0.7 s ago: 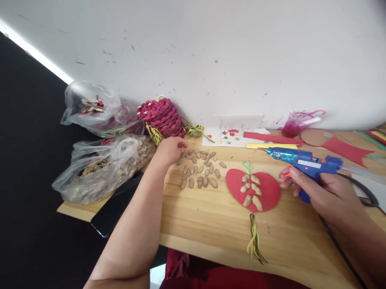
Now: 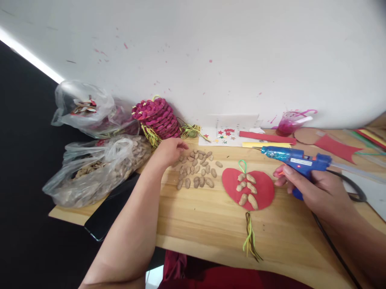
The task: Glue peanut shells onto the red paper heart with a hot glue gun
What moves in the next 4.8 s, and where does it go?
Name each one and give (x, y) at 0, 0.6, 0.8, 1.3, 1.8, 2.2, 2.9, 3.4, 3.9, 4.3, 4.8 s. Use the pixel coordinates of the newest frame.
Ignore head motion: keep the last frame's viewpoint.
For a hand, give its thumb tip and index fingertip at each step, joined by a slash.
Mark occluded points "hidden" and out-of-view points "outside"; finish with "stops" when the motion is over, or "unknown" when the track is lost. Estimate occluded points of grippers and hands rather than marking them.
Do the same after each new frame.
left hand: (181, 151)/(187, 151) (179, 157)/(185, 154) (180, 151)/(187, 150) (190, 155)/(204, 154) (199, 155)/(209, 155) (193, 138)/(189, 146) (200, 169)/(203, 168) (200, 172)/(202, 169) (197, 157)/(199, 160) (194, 148)/(195, 153) (188, 169)/(193, 168)

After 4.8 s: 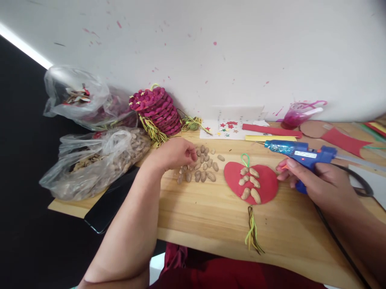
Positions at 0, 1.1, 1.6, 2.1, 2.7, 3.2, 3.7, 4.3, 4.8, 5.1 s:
blue hot glue gun: (303, 155) (302, 155) (302, 154) (303, 154) (303, 154) (302, 155) (302, 154) (305, 153) (311, 151) (319, 149)
left hand: (189, 162)/(193, 162) (175, 158)/(177, 156) (175, 145)/(182, 143) (178, 147)/(181, 147) (174, 130)/(185, 122) (185, 123)/(189, 105) (192, 134)/(200, 109) (193, 135)/(203, 106) (206, 132)/(211, 108) (227, 148)/(232, 121)
right hand: (285, 159)/(280, 166) (285, 160)/(280, 167) (285, 161)/(280, 166) (285, 161)/(281, 167) (285, 160)/(281, 168) (286, 160)/(282, 167) (288, 161)/(282, 165) (288, 159)/(281, 165) (293, 156)/(286, 164) (297, 152)/(290, 159)

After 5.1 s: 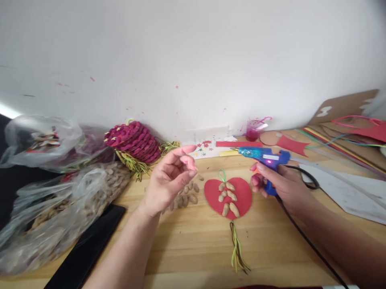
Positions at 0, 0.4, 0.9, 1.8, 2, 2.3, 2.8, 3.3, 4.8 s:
blue hot glue gun: (268, 158) (263, 154) (261, 154) (259, 156) (261, 155) (261, 154) (259, 156) (259, 156) (257, 160)
left hand: (194, 173)/(194, 149) (214, 198)/(239, 194) (215, 199)/(239, 192) (219, 203)/(238, 199) (220, 203)/(241, 200) (222, 203)/(240, 199) (223, 206)/(243, 202) (224, 206)/(243, 202) (225, 188)/(221, 170)
right hand: (254, 164)/(253, 169) (245, 172)/(246, 173) (245, 173)/(245, 165) (247, 179)/(247, 169) (248, 180)/(251, 173) (248, 175)/(246, 167) (248, 181)/(251, 177) (247, 180)/(250, 176) (245, 184)/(246, 181)

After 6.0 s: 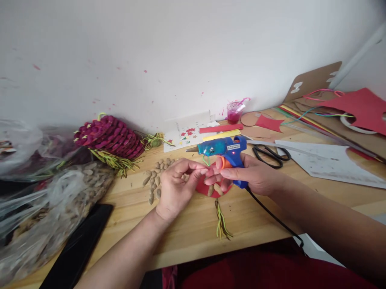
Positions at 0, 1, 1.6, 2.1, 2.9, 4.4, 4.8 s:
blue hot glue gun: (227, 149) (236, 135) (237, 134) (234, 136) (232, 137) stops
peanut shell: hidden (185, 165) (185, 165) (185, 165) (185, 165) (188, 164) (199, 166)
left hand: (205, 169)/(206, 170) outside (37, 134)/(7, 137) (159, 144)/(160, 135) (172, 152)/(174, 147) (188, 162)/(189, 164) (197, 165)/(197, 167)
right hand: (220, 172)/(217, 171) (222, 147)/(229, 148) (224, 147)/(229, 148) (222, 147)/(228, 149) (222, 148)/(227, 151) (220, 150)/(226, 153) (219, 150)/(225, 155)

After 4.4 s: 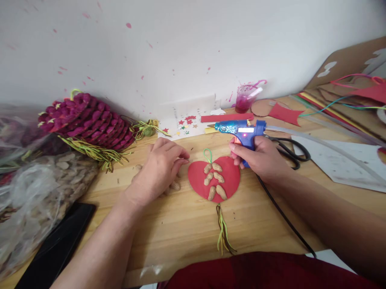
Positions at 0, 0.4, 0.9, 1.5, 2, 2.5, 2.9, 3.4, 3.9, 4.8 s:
peanut shell: (186, 161) (200, 164) (203, 163) (200, 163) stops
left hand: (186, 158)/(187, 160) (197, 162)/(197, 164) (200, 162)/(201, 164) (161, 141)/(159, 151) (157, 150)/(159, 157) (180, 172)/(175, 170) (173, 158)/(174, 161) (173, 164)/(174, 166) (173, 164)/(178, 165) (157, 157)/(163, 159)

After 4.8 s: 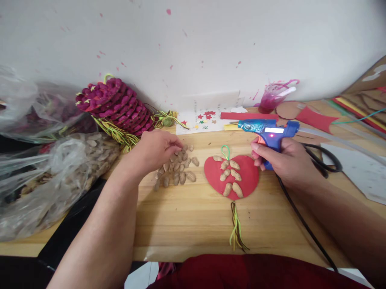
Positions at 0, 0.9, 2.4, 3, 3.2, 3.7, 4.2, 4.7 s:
peanut shell: hidden (183, 162) (191, 159) stops
left hand: (176, 147)/(181, 150) (179, 160)/(183, 163) (171, 133)/(171, 143) (167, 140)/(167, 143) (164, 136)/(164, 141) (159, 137)/(160, 139) (161, 145)/(164, 146) (161, 152)/(166, 154)

